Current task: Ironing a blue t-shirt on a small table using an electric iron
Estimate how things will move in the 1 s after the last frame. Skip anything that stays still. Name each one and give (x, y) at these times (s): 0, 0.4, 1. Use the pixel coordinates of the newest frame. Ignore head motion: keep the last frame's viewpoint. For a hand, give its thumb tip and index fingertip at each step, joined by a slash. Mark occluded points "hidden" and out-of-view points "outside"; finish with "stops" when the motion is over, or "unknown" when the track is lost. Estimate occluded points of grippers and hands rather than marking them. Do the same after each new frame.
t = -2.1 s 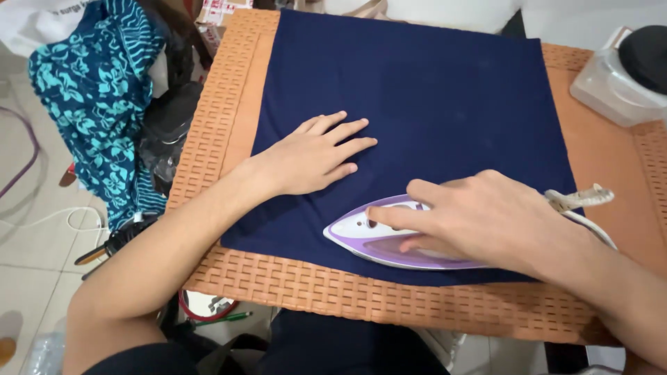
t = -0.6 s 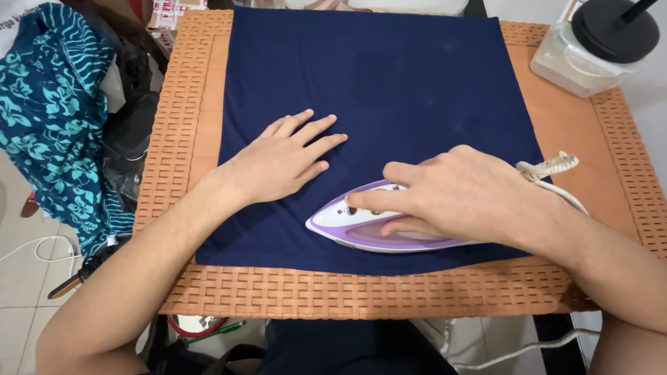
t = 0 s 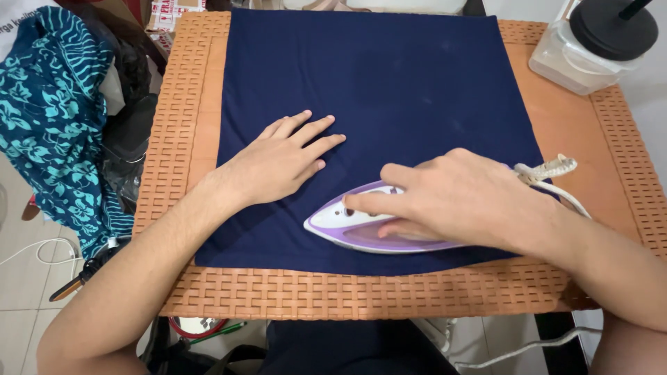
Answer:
purple and white electric iron: (412, 219) (408, 232) (456, 161)
left hand: (321, 164)/(341, 136) (321, 163)/(340, 137) (322, 163)/(326, 132)
right hand: (381, 232)/(353, 200) (378, 246)/(350, 218) (428, 155)/(405, 125)

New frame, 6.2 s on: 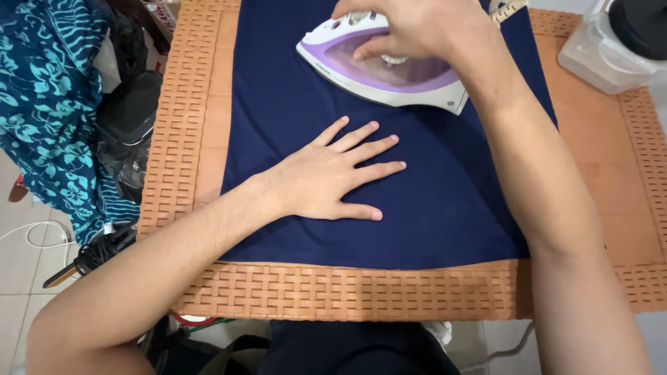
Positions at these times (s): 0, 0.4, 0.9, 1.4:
purple and white electric iron: hidden (382, 68) (382, 74) (371, 53)

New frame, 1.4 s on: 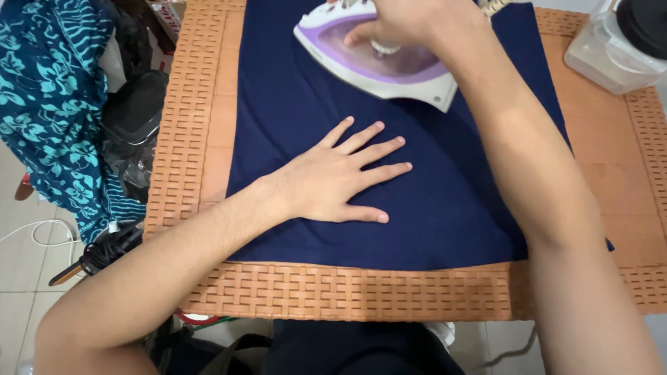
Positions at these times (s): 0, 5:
left hand: (385, 220)/(408, 166) (246, 80)/(241, 46)

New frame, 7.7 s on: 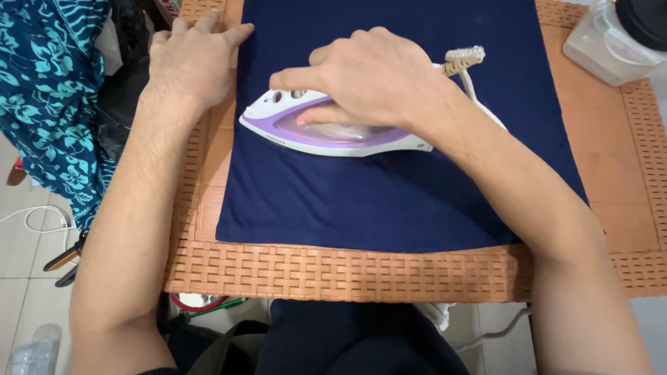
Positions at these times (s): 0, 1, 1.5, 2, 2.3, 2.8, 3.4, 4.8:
purple and white electric iron: (336, 123) (352, 201) (366, 229) (400, 215) (423, 189) (350, 193) (409, 204) (641, 188)
left hand: (227, 56)/(251, 22) (227, 61)/(254, 32) (299, 147)/(302, 57) (282, 174)/(301, 65) (289, 166)/(301, 65) (301, 100)/(299, 65) (277, 172)/(295, 65) (270, 168)/(292, 62)
right hand: (297, 124)/(277, 83) (314, 223)/(289, 184) (330, 261)/(307, 226) (374, 237)/(351, 194) (397, 194)/(373, 149) (313, 213)/(292, 175) (379, 217)/(354, 172) (616, 155)/(629, 120)

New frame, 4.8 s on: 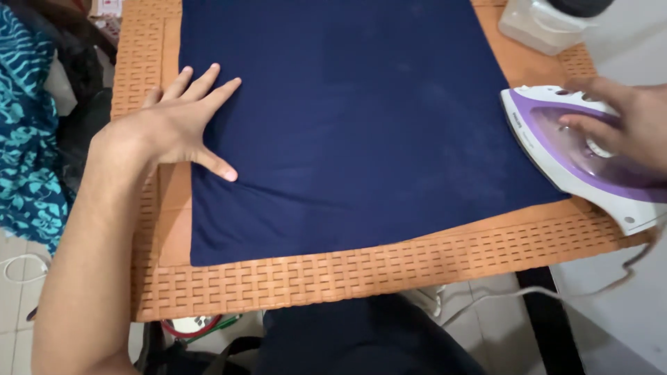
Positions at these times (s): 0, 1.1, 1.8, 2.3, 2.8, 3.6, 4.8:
purple and white electric iron: (589, 151) (619, 126) stops
navy blue t-shirt: (349, 109) (349, 109) (355, 185) (358, 185) (358, 185) (351, 182) (348, 194)
left hand: (230, 187)/(236, 81) (255, 255)/(223, 206) outside outside (165, 85)/(120, 36) (129, 32)/(115, 53) (41, 96)/(50, 117)
right hand: (563, 123)/(570, 88) (547, 216)/(524, 158) (517, 320)/(519, 323) (489, 360)/(452, 327) (492, 100)/(514, 51) (566, 60)/(576, 37) unknown

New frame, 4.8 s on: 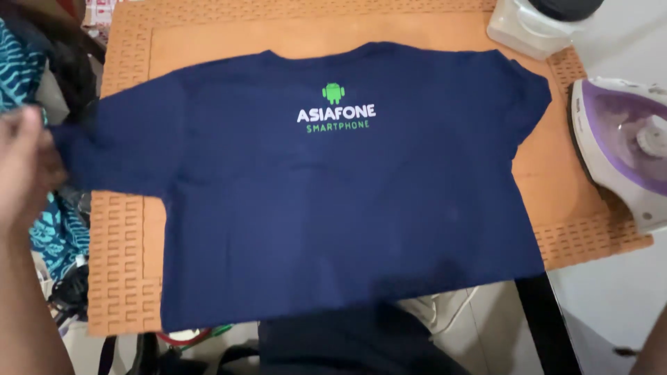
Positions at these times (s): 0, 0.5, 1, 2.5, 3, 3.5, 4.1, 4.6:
navy blue t-shirt: (344, 203) (347, 215) (350, 203) (324, 204) (333, 195) stops
left hand: (27, 107)/(37, 128) (53, 178)/(57, 165) (76, 165)/(56, 137) (213, 185)/(191, 133) (294, 109)/(265, 64) (297, 104)/(263, 59) (295, 103)/(264, 58) (309, 97)/(314, 56)

